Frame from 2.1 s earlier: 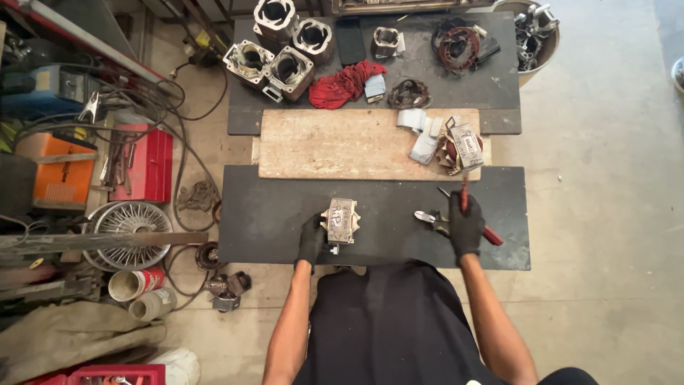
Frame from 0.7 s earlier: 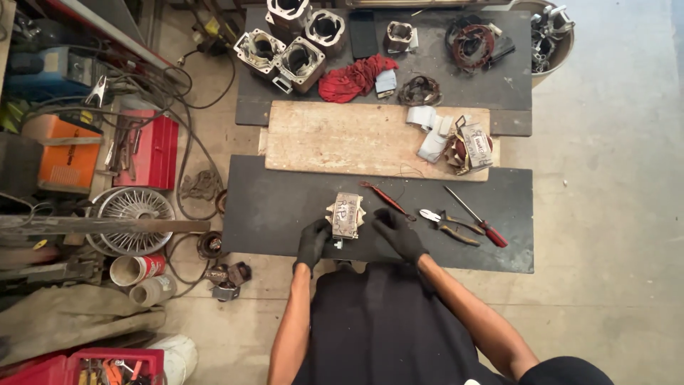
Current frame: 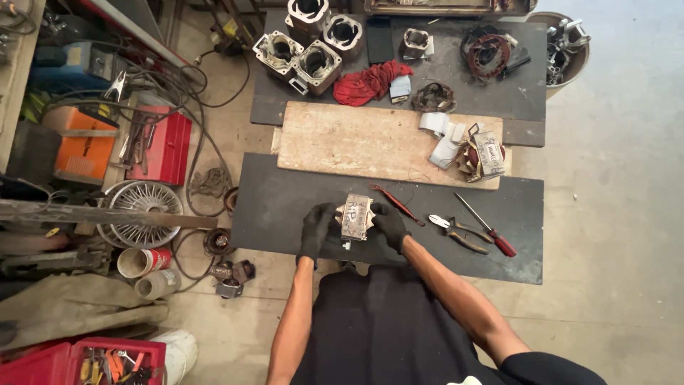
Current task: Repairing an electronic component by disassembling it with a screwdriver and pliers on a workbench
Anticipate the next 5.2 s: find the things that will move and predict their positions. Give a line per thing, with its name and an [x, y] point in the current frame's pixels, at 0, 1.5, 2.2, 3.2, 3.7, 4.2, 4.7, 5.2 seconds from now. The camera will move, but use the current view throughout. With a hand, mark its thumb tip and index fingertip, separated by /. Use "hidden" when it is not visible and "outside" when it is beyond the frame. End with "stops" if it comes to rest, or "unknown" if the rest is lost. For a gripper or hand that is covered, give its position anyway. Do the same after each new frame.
left hand: [334, 206]/[334, 206] [337, 207]/[335, 204] [339, 224]/[342, 214] [344, 228]/[346, 214] [324, 209]/[327, 204] [335, 219]/[336, 212] [343, 224]/[347, 214] [338, 207]/[336, 204]
right hand: [369, 219]/[366, 210] [366, 216]/[364, 205] [366, 219]/[372, 211] [363, 217]/[369, 211] [368, 215]/[368, 210] [372, 215]/[372, 211] [373, 220]/[379, 217] [366, 218]/[364, 208]

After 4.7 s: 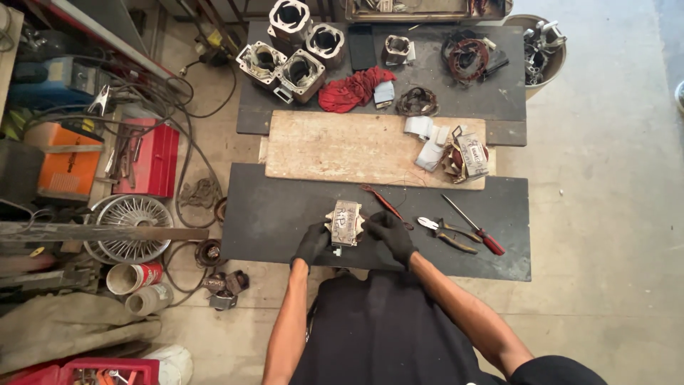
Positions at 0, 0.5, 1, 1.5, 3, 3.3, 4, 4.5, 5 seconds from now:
left hand: [334, 230]/[338, 220] [329, 214]/[326, 210] [330, 228]/[332, 220] [324, 223]/[329, 217] [321, 214]/[323, 208] [326, 217]/[326, 212] [324, 226]/[329, 216] [318, 213]/[320, 208] [328, 213]/[327, 211]
right hand: [364, 226]/[370, 222] [357, 223]/[355, 213] [360, 224]/[366, 221] [359, 218]/[362, 213] [358, 216]/[359, 211] [359, 217]/[359, 212] [357, 223]/[362, 221] [359, 220]/[358, 212] [359, 218]/[359, 210]

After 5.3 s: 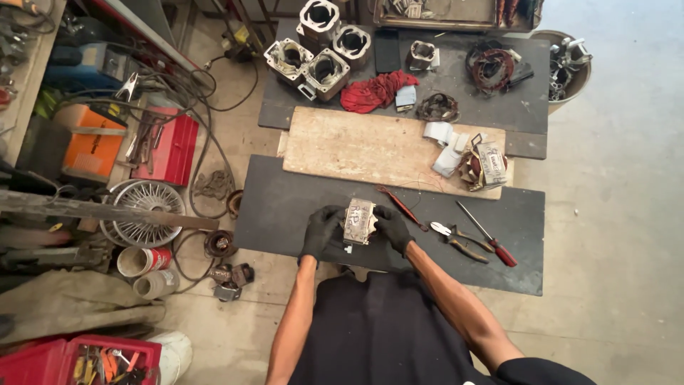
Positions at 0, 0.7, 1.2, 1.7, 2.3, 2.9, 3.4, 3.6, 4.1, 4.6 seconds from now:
red-handled screwdriver: [488, 237] [488, 237] [486, 231] [482, 232] [423, 229] [377, 214] [368, 186] [336, 171] [306, 160] [296, 161]
left hand: [345, 208]/[343, 206] [351, 212]/[347, 209] [341, 205]/[344, 205] [345, 190]/[352, 203] [342, 200]/[350, 205] [337, 202]/[342, 205] [334, 194]/[337, 196] [332, 196]/[337, 192] [338, 207]/[342, 201] [339, 209]/[340, 204]
right hand: [366, 219]/[367, 208] [389, 213]/[387, 208] [484, 238]/[490, 230] [479, 234]/[486, 230] [421, 235]/[427, 232] [369, 216]/[372, 215] [386, 200]/[379, 187] [347, 177]/[351, 180] [321, 176]/[325, 184] [307, 171]/[314, 174]

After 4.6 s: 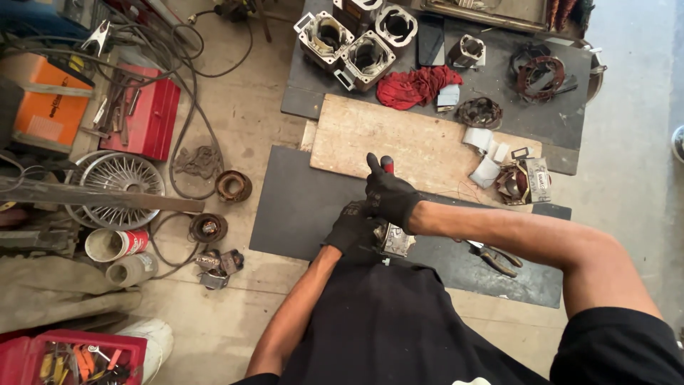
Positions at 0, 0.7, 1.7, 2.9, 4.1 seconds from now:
red-handled screwdriver: [386, 184] [420, 215] [411, 193] [419, 195] [413, 189]
right hand: [375, 186]/[381, 189] [431, 215]/[426, 224] [401, 201]/[406, 209] [412, 203]/[412, 210] [411, 194]/[408, 205]

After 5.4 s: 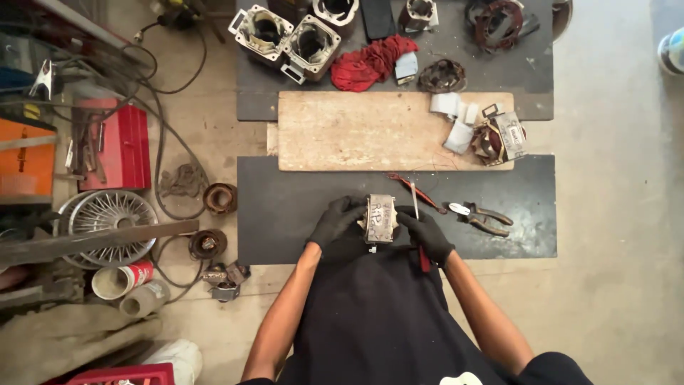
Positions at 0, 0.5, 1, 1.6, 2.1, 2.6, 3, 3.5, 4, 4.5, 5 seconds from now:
red-handled screwdriver: [419, 227] [417, 219] [411, 219] [418, 227] [414, 242] [426, 229] [411, 222] [416, 213] [409, 212] stops
left hand: [370, 206]/[366, 202] [356, 201]/[356, 199] [364, 219]/[364, 206] [361, 227]/[356, 219] [366, 223]/[366, 212] [361, 222]/[361, 209] [358, 223]/[363, 211] [350, 216]/[356, 208] [360, 202]/[358, 199] [362, 204]/[361, 200] [368, 211]/[365, 204]
right hand: [394, 210]/[394, 207] [395, 208]/[391, 204] [395, 219]/[388, 209] [397, 220]/[392, 214] [380, 236]/[384, 215] [401, 218]/[402, 207] [391, 216]/[390, 204] [394, 211]/[391, 203] [389, 213]/[387, 200] [391, 204]/[391, 200] [391, 221]/[384, 206]

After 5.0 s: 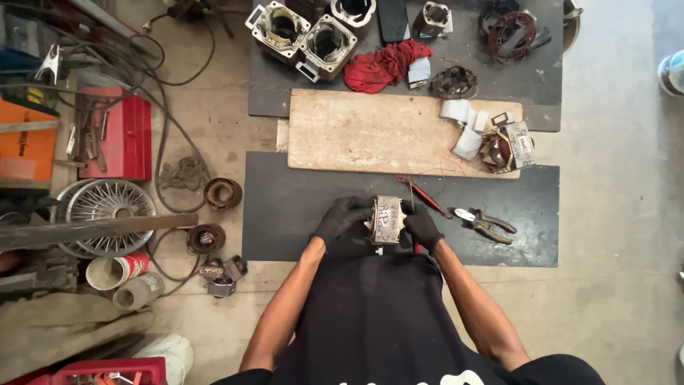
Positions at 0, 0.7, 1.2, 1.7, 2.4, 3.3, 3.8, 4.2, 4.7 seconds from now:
red-handled screwdriver: [415, 217] [440, 236] [413, 228] [409, 224] [405, 216] [415, 229] [387, 211] [399, 212] [422, 225]
left hand: [377, 211]/[373, 204] [370, 206]/[371, 205] [365, 214]/[367, 208] [365, 213]/[367, 208] [365, 213]/[366, 208] [362, 214]/[365, 210] [370, 241]/[372, 223] [363, 224]/[362, 220] [370, 211]/[363, 210]
right hand: [399, 222]/[392, 208] [429, 234]/[435, 222] [419, 236]/[409, 225] [404, 229]/[406, 225] [397, 222]/[397, 217] [412, 233]/[407, 224] [371, 216]/[378, 216] [390, 218]/[390, 209] [418, 235]/[422, 220]

